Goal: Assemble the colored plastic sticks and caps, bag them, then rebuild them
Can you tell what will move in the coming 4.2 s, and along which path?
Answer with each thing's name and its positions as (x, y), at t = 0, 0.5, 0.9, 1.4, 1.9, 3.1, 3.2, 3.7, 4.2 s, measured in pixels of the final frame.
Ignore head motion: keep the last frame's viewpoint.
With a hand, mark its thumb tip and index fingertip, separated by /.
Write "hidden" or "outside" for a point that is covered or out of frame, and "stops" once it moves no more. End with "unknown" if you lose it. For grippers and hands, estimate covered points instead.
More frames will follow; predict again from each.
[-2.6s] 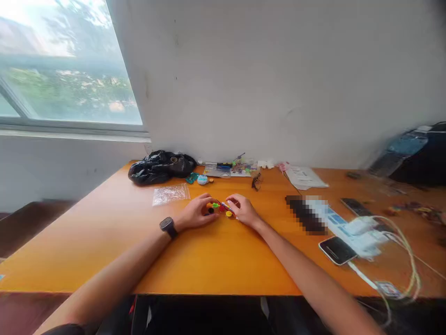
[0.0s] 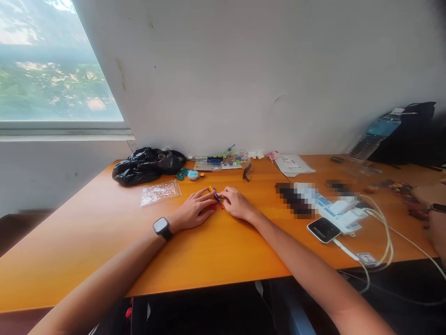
red plastic stick: (221, 205) (221, 205) (221, 205) (221, 204) (220, 203) hidden hidden hidden (218, 187)

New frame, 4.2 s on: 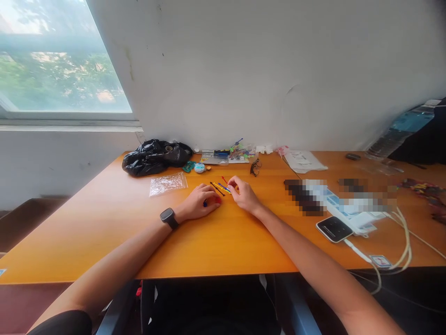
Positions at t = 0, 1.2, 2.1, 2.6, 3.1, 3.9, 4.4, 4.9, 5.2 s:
red plastic stick: (225, 181) (220, 195) (218, 197) (218, 198) (219, 199) (216, 202) (217, 202) stops
left hand: (219, 204)/(221, 202) (220, 205)/(218, 197) (219, 202)/(221, 202) (222, 205)/(218, 205) (220, 203)/(221, 203) (221, 205)/(222, 207) (217, 207)/(216, 201) (206, 192)/(204, 194) (206, 193)/(204, 195)
right hand: (228, 187)/(228, 188) (224, 194)/(225, 202) (221, 200)/(222, 202) (223, 200)/(225, 203) (223, 201)/(228, 206) (222, 201)/(229, 207) (224, 200)/(226, 203) (224, 186)/(225, 195) (225, 187)/(228, 195)

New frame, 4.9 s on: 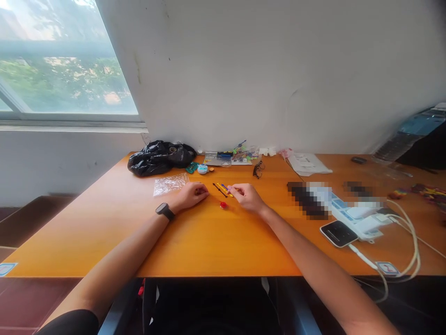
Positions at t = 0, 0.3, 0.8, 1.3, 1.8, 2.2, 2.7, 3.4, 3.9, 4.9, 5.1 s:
red plastic stick: (224, 205) (224, 205) (224, 205) (221, 207) (225, 208) (223, 201) (218, 197) (239, 185) stops
red plastic cap: (224, 206) (224, 206) (224, 206) (224, 205) (223, 205) (225, 202) (224, 198) (244, 187) hidden hidden hidden
green plastic stick: hidden hidden hidden hidden hidden hidden hidden (236, 195) hidden hidden (224, 195)
left hand: (209, 193)/(207, 195) (209, 194)/(207, 196) (211, 195)/(210, 197) (210, 195)/(210, 197) (210, 195)/(210, 197) (212, 195)/(210, 198) (212, 186)/(216, 186) (216, 200)/(212, 195) (214, 199)/(217, 196) (223, 212)/(230, 200) (222, 206)/(224, 198)
right hand: (227, 188)/(228, 196) (228, 188)/(230, 197) (226, 198)/(227, 203) (225, 202)/(227, 204) (224, 202)/(226, 203) (223, 207)/(221, 204) (223, 203)/(222, 203) (246, 187)/(246, 189) (231, 194)/(234, 195) (230, 192)/(236, 198) (228, 198)/(231, 198)

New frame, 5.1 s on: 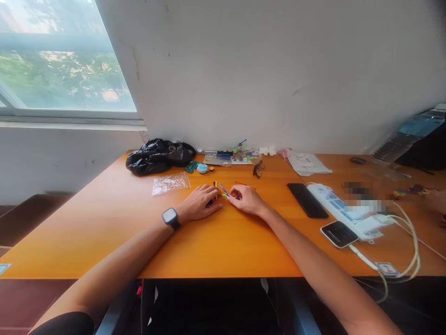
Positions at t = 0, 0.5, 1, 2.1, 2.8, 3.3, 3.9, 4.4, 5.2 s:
blue plastic stick: (223, 189) (222, 189) (220, 189) (220, 190) (225, 193) (230, 196) (224, 192) (226, 190) (228, 187)
blue plastic cap: (210, 203) (209, 203) (209, 203) (211, 193) (219, 206) (217, 207) (218, 204) stops
green plastic stick: (224, 195) (222, 194) hidden hidden (228, 192) (233, 195) (230, 192) (227, 189) (232, 195)
left hand: (222, 206)/(224, 198) (220, 213)/(225, 192) (222, 212)/(227, 196) (215, 196)/(217, 194) (224, 207)/(227, 208) (224, 206)/(225, 207) (223, 206)/(226, 204) (223, 209)/(227, 201) (214, 204)/(223, 197)
right hand: (228, 198)/(231, 197) (231, 198)/(224, 198) (231, 195)/(222, 194) (227, 199)/(219, 195) (230, 191)/(229, 193) (269, 175)/(277, 170) (227, 199)/(222, 199) (229, 197)/(226, 196) (233, 190)/(225, 189)

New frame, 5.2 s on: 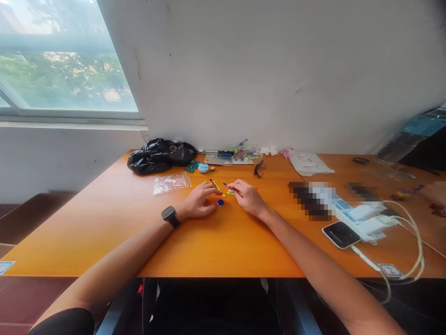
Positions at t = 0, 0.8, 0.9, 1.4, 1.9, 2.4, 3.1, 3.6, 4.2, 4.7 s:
blue plastic stick: (229, 186) (230, 181) (230, 180) (230, 183) (230, 180) (229, 183) (224, 189) (221, 190) (222, 192) (223, 196)
green plastic cap: hidden (199, 200) (199, 200) (202, 196) (205, 193) (204, 189) stops
left hand: (214, 203)/(224, 197) (205, 201)/(214, 192) (201, 202)/(212, 191) (200, 200)/(210, 187) (205, 196)/(211, 185) (209, 191)/(210, 186) (218, 194)/(221, 182) (216, 192)/(220, 191) (216, 194)/(218, 194) (219, 199)/(224, 197)
right hand: (233, 189)/(225, 188) (238, 183)/(232, 183) (238, 183)/(232, 184) (236, 186)/(229, 184) (238, 188)/(230, 181) (236, 190)/(226, 181) (232, 190)/(225, 190) (230, 191)/(225, 188) (229, 191)/(228, 193) (226, 197)/(227, 200)

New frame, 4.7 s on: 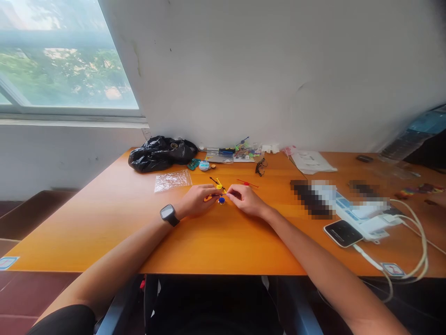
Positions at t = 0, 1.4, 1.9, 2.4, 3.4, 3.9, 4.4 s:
blue plastic stick: (224, 195) (224, 201) (221, 200) (221, 200) (219, 201) (238, 174) (244, 179)
blue plastic cap: (222, 200) (221, 202) (221, 201) (221, 201) (222, 202) (241, 175) (247, 180)
left hand: (219, 197)/(225, 195) (219, 208)/(222, 206) (214, 189)/(218, 189) (210, 188)/(215, 188) (212, 192)/(213, 191) stops
right hand: (227, 195)/(228, 199) (227, 201)/(230, 205) (228, 191)/(226, 189) (234, 183)/(233, 189) (225, 201)/(224, 198) (244, 175)/(245, 179) (248, 177)/(249, 182)

